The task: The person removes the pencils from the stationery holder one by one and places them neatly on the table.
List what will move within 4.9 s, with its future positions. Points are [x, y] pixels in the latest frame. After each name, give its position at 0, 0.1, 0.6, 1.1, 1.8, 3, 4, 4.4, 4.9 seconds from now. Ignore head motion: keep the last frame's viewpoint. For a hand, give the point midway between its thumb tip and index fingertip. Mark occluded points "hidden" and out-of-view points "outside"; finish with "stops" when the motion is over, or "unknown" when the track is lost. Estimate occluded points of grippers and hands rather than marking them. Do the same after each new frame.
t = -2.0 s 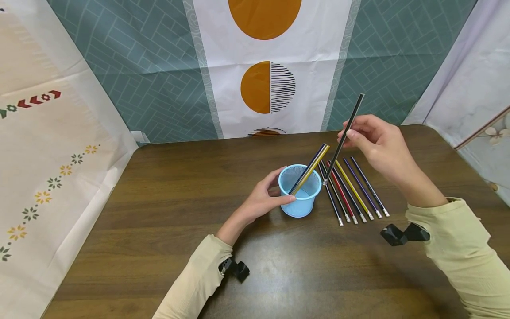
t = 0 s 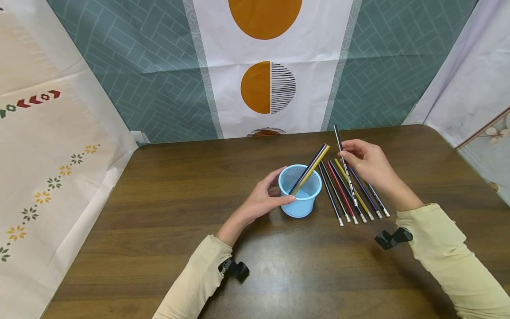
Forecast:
black pencil: [345, 166] [347, 166] [353, 165] [360, 168] [370, 169] [379, 176] [378, 180] stops
right hand: [339, 150] [340, 150] [345, 148] [350, 149] [359, 152] [368, 160] [368, 165] stops

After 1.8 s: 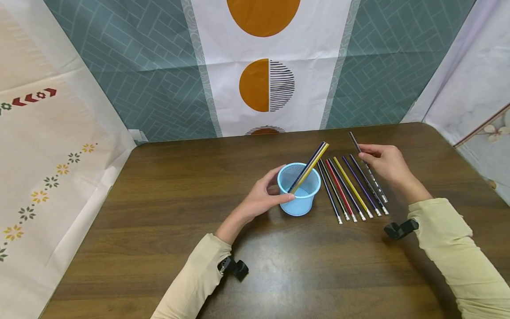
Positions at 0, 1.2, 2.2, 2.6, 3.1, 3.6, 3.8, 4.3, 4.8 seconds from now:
black pencil: [369, 167] [378, 174] [377, 179] stops
right hand: [358, 150] [367, 158] [366, 164] [366, 165] [365, 166] [369, 163] [368, 160] [347, 161] [325, 167]

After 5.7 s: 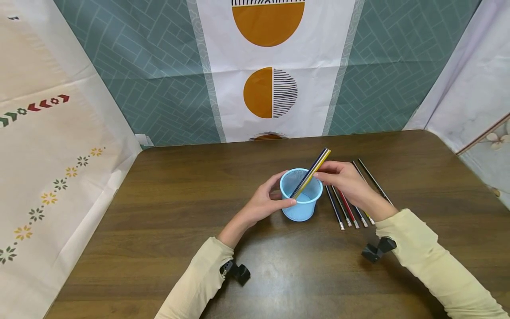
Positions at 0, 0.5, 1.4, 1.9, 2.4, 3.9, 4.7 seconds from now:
yellow pencil: [312, 175] [312, 176] [314, 173] [315, 170] [319, 168] [343, 150] [355, 157]
right hand: [313, 173] [312, 175] [316, 168] [316, 166] [319, 162] [345, 142] [355, 146]

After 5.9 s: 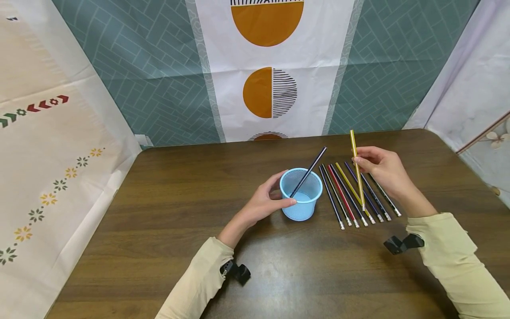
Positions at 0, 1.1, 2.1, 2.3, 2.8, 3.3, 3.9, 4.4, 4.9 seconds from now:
yellow pencil: [358, 170] [379, 175] [393, 185] [394, 187] [392, 188] [390, 189] [386, 183] stops
right hand: [354, 155] [373, 157] [379, 168] [378, 170] [377, 172] [376, 172] [380, 170] [371, 162] [349, 161]

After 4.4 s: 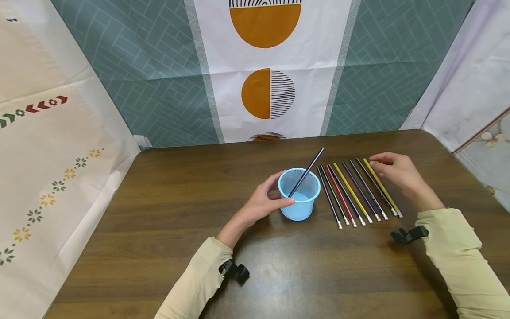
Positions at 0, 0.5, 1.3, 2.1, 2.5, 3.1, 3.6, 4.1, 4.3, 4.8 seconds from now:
dark blue pencil: [306, 173] [306, 173] [306, 173] [306, 173] [306, 173] [307, 166] [310, 164] [317, 158] [321, 154] [335, 145]
right hand: [368, 162] [346, 160] [318, 164] [307, 166] [306, 168] [309, 159] [313, 152] [319, 147] [323, 143] [336, 134]

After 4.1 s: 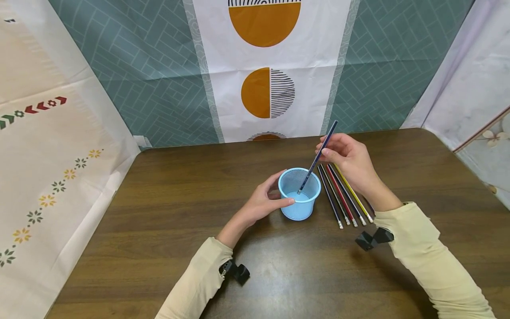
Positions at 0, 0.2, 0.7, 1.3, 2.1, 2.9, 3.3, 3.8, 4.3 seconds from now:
dark blue pencil: [317, 158] [321, 153] [335, 145] [346, 141] [353, 153] [366, 162] [374, 164] [379, 166] [388, 168]
right hand: [319, 146] [323, 143] [336, 134] [346, 129] [350, 139] [358, 145] [363, 147] [371, 148] [376, 153]

